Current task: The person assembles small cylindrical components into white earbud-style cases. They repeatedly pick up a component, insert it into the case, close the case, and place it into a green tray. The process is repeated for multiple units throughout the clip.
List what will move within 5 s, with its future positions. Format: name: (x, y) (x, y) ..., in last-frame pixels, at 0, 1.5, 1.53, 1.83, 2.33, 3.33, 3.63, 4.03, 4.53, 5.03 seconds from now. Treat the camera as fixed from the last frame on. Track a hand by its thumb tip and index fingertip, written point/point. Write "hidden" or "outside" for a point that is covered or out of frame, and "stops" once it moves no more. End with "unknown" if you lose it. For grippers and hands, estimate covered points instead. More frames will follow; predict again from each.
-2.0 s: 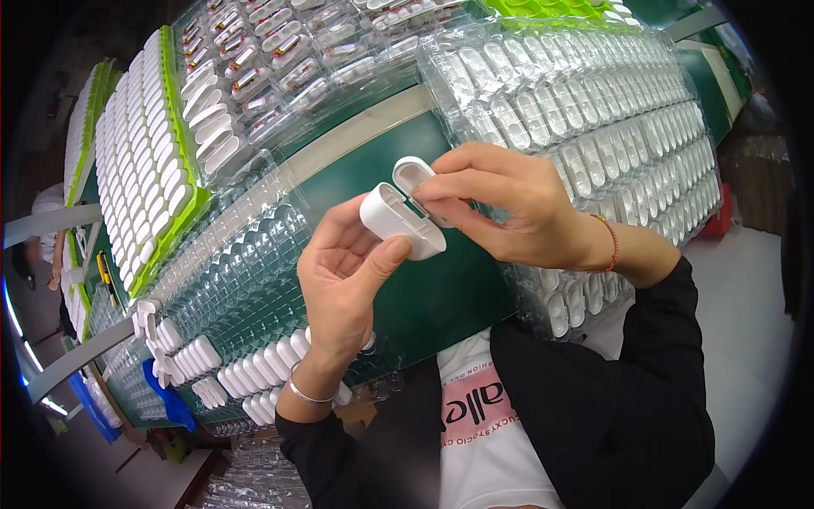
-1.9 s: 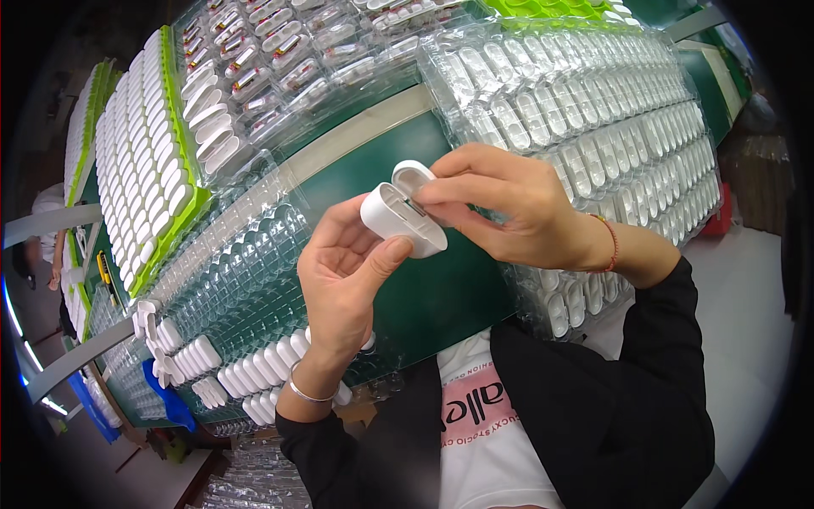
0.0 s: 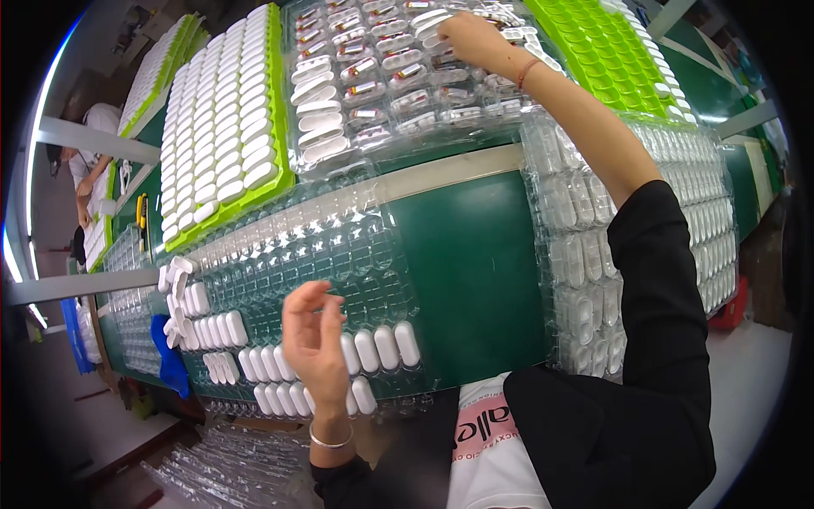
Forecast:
white earbud case shell: hidden (478, 250) (480, 250) (484, 257) (485, 255) (489, 281) (481, 272) (441, 182) (447, 58) (451, 67)
white earbud case lid: hidden (671, 203) (655, 200) (533, 231) (513, 234) (509, 249) (498, 241) (445, 155) (442, 46) (447, 56)
left hand: (328, 303)/(319, 283) (486, 268)/(483, 219) (487, 267)/(483, 218) (486, 271)/(475, 221) (488, 267)/(473, 222) (493, 300)/(475, 251) (480, 288)/(469, 247) (427, 245)/(414, 210) (282, 318)/(270, 303) (229, 334)/(215, 329)
right hand: (454, 41)/(445, 37) (672, 206)/(668, 206) (660, 205)/(653, 204) (541, 240)/(528, 227) (518, 255)/(515, 239) (523, 268)/(519, 262) (509, 260)/(507, 249) (465, 182)/(457, 169) (466, 61)/(454, 56) (473, 65)/(463, 60)

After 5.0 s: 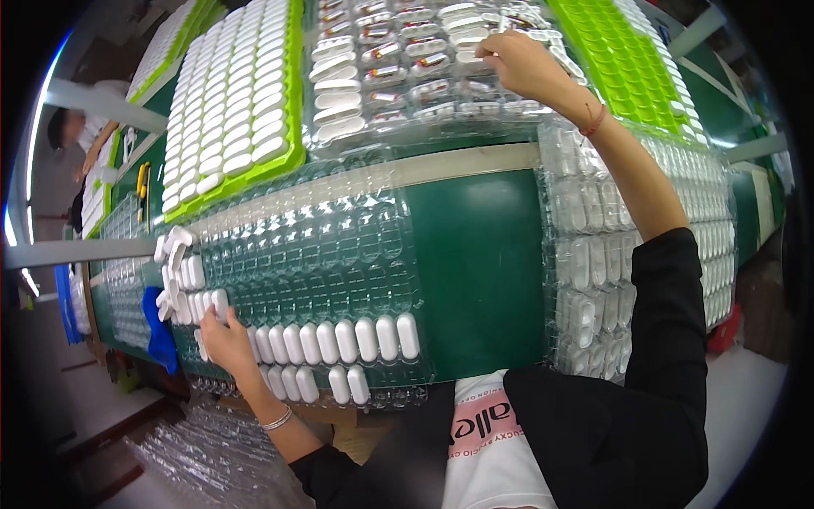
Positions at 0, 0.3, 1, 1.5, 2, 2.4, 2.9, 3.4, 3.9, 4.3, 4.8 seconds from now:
white earbud case shell: (220, 304) (211, 302) (421, 191) (510, 235) (526, 241) stops
white earbud case lid: hidden hidden (698, 246) (598, 205) (552, 228) (555, 228) (553, 227) (554, 228) (550, 232) (551, 231) (557, 220)
left hand: (224, 311)/(211, 306) (212, 309)/(199, 301) (388, 210)/(395, 172) (490, 246)/(478, 208) (505, 263)/(494, 213) (504, 262)/(495, 213) (506, 254)/(495, 207) (504, 254)/(492, 207) (505, 264)/(495, 216) (503, 256)/(494, 212) (509, 253)/(498, 217)
right hand: (497, 61)/(488, 55) (648, 138)/(643, 129) (694, 241)/(699, 242) (593, 223)/(584, 198) (541, 257)/(535, 222) (543, 254)/(537, 223) (542, 251)/(535, 223) (542, 251)/(539, 222) (539, 256)/(533, 230) (538, 253)/(533, 227) (546, 242)/(548, 227)

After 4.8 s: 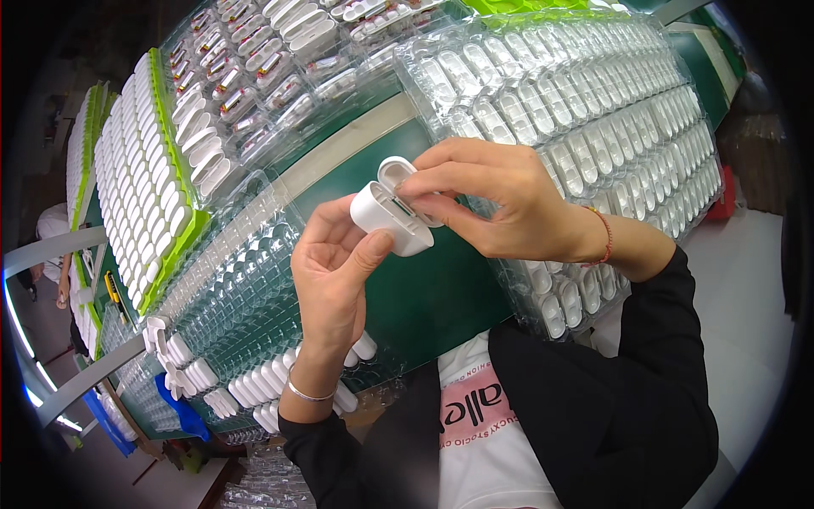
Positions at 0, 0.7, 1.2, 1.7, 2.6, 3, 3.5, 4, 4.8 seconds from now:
white earbud case shell: (390, 219) (390, 227) (394, 227) (375, 235) (328, 51) (328, 49) (330, 56) stops
white earbud case lid: (404, 182) (404, 188) (408, 192) (372, 198) (317, 43) (316, 39) (325, 47) stops
white earbud case shell: hidden hidden hidden hidden (191, 385) (191, 385) (205, 364) (186, 285) (356, 233)
white earbud case lid: hidden hidden hidden hidden hidden hidden hidden (684, 105) (438, 162)
left hand: (386, 235)/(367, 198) (390, 250)/(363, 215) (403, 249)/(369, 216) (367, 250)/(351, 224) (264, 356)/(253, 347) (213, 380)/(204, 373) (210, 373)/(202, 376) (192, 296)/(168, 276) (368, 257)/(335, 216)
right hand: (424, 205)/(413, 189) (431, 216)/(413, 199) (439, 215)/(413, 201) (405, 224)/(384, 205) (349, 45)/(338, 45) (345, 57)/(336, 51) (454, 92)/(438, 88) (678, 96)/(677, 94) (455, 182)/(432, 151)

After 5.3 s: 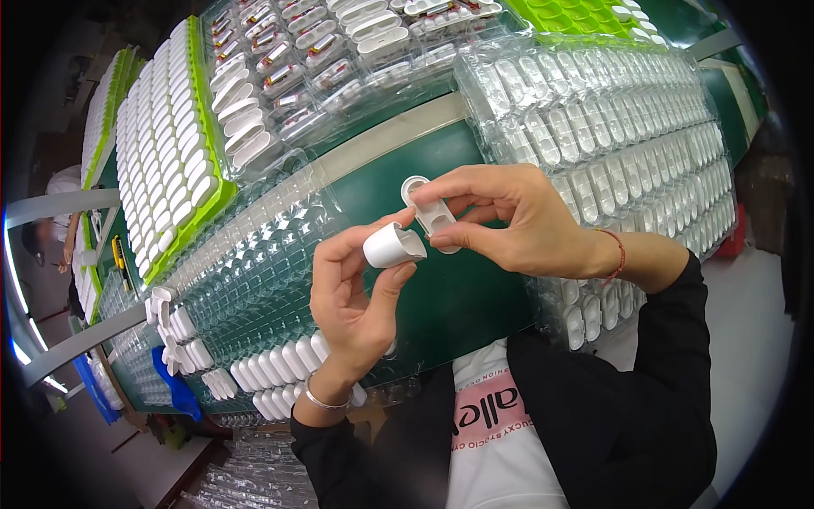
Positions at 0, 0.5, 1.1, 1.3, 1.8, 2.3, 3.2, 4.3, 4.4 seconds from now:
white earbud case shell: (394, 247) (396, 237) (409, 224) (411, 224) (409, 223) (413, 223) (378, 194) (396, 62) (396, 62)
white earbud case lid: (431, 214) (431, 208) (430, 189) (429, 186) (427, 182) (428, 186) (377, 161) (390, 52) (390, 52)
left hand: (407, 266)/(372, 231) (398, 258)/(360, 203) (412, 245)/(376, 196) (415, 247)/(376, 196) (415, 247)/(375, 196) (422, 247)/(377, 206) (367, 232)/(357, 201) (267, 340)/(269, 330) (258, 341)/(258, 330)
right hand: (443, 236)/(415, 198) (447, 226)/(419, 193) (446, 214)/(430, 191) (446, 213)/(430, 189) (450, 213)/(427, 190) (457, 217)/(429, 197) (415, 194)/(403, 180) (451, 14)/(445, 13) (441, 24)/(435, 22)

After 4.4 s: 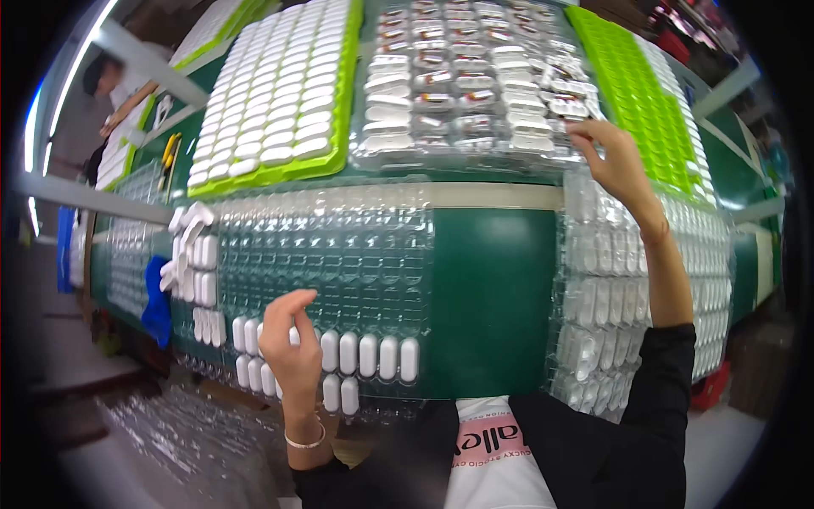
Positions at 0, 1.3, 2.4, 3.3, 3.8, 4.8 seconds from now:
white insert with battery and circuit board: hidden (461, 238) (457, 268) (471, 247) (482, 226) (504, 216)
left hand: (302, 305)/(312, 295) (446, 255)/(441, 216) (462, 299)/(443, 254) (475, 270)/(464, 242) (488, 253)/(473, 220) (510, 242)/(495, 210)
right hand: (577, 133)/(573, 129) (494, 254)/(491, 222) (476, 289)/(468, 257) (485, 257)/(483, 236) (493, 242)/(492, 220) (511, 228)/(514, 209)

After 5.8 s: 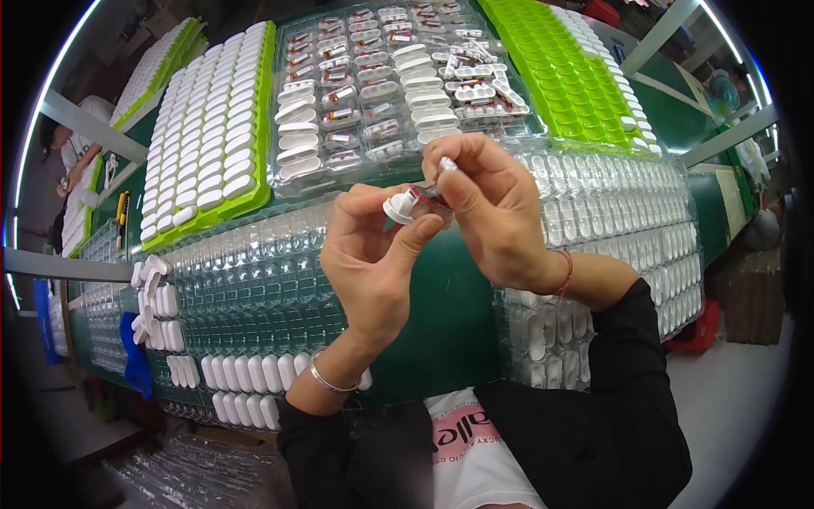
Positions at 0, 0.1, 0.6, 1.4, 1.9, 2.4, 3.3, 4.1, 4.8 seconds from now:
white insert with battery and circuit board: (415, 204) (413, 212) (398, 219) (370, 229) (379, 224) (373, 226) (374, 241) (381, 238) (463, 113)
left hand: (434, 226)/(401, 200) (427, 235)/(395, 206) (413, 244)/(374, 211) (377, 255)/(334, 227) (394, 246)/(357, 218) (389, 244)/(351, 216) (395, 263)/(353, 229) (383, 259)/(365, 210) (389, 235)/(388, 202)
right hand: (442, 177)/(430, 155) (462, 159)/(437, 147) (436, 178)/(426, 151) (407, 227)/(392, 178) (401, 223)/(386, 166) (405, 218)/(385, 182) (407, 240)/(390, 216) (411, 246)/(402, 212) (473, 120)/(464, 105)

